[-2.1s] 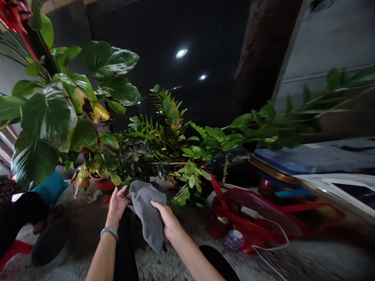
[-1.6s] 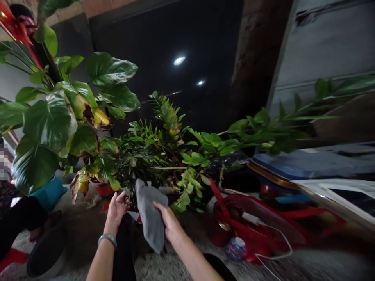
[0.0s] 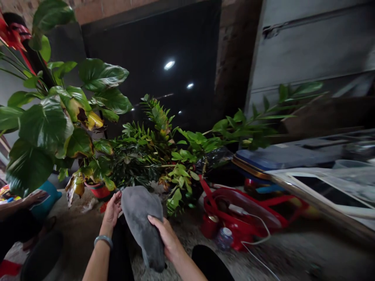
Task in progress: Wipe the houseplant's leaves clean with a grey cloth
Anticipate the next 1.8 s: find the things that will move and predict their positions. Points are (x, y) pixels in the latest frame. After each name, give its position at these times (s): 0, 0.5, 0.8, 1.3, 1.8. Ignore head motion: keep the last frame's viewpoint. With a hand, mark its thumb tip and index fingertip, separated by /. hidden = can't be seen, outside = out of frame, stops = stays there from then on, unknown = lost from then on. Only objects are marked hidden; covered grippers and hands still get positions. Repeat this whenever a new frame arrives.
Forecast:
grey cloth: (144, 222) (151, 237) (150, 231) (130, 225) (128, 216)
left hand: (117, 194)/(121, 192) (144, 226)/(144, 223) (145, 221)/(147, 222) (127, 220)/(125, 216) (126, 211)/(124, 210)
right hand: (149, 216)/(149, 218) (155, 236)/(156, 232) (154, 230)/(153, 227) (158, 176)/(158, 176) (148, 179)/(148, 178)

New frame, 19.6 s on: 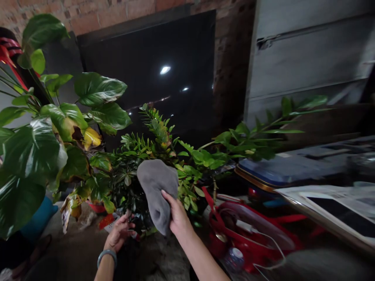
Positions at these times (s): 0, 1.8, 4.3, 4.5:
grey cloth: (157, 191) (147, 245) (139, 243) (125, 206)
left hand: (129, 224)/(131, 215) (129, 225)/(131, 215) (125, 220)/(128, 218) (122, 219)/(124, 215)
right hand: (160, 195)/(159, 194) (151, 234)/(148, 228) (139, 232)/(138, 228) (132, 215)/(130, 207)

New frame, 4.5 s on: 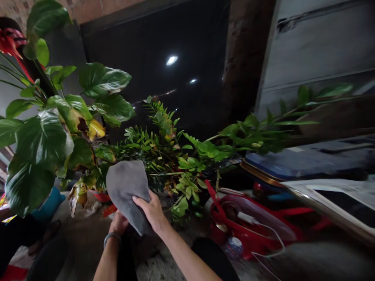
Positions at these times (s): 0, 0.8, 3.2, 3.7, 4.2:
grey cloth: (129, 192) (149, 229) (154, 217) (150, 222) (140, 221)
right hand: (135, 200)/(134, 194) (153, 213)/(152, 215) (156, 198)/(155, 199) (152, 204)/(151, 205) (141, 214)/(139, 212)

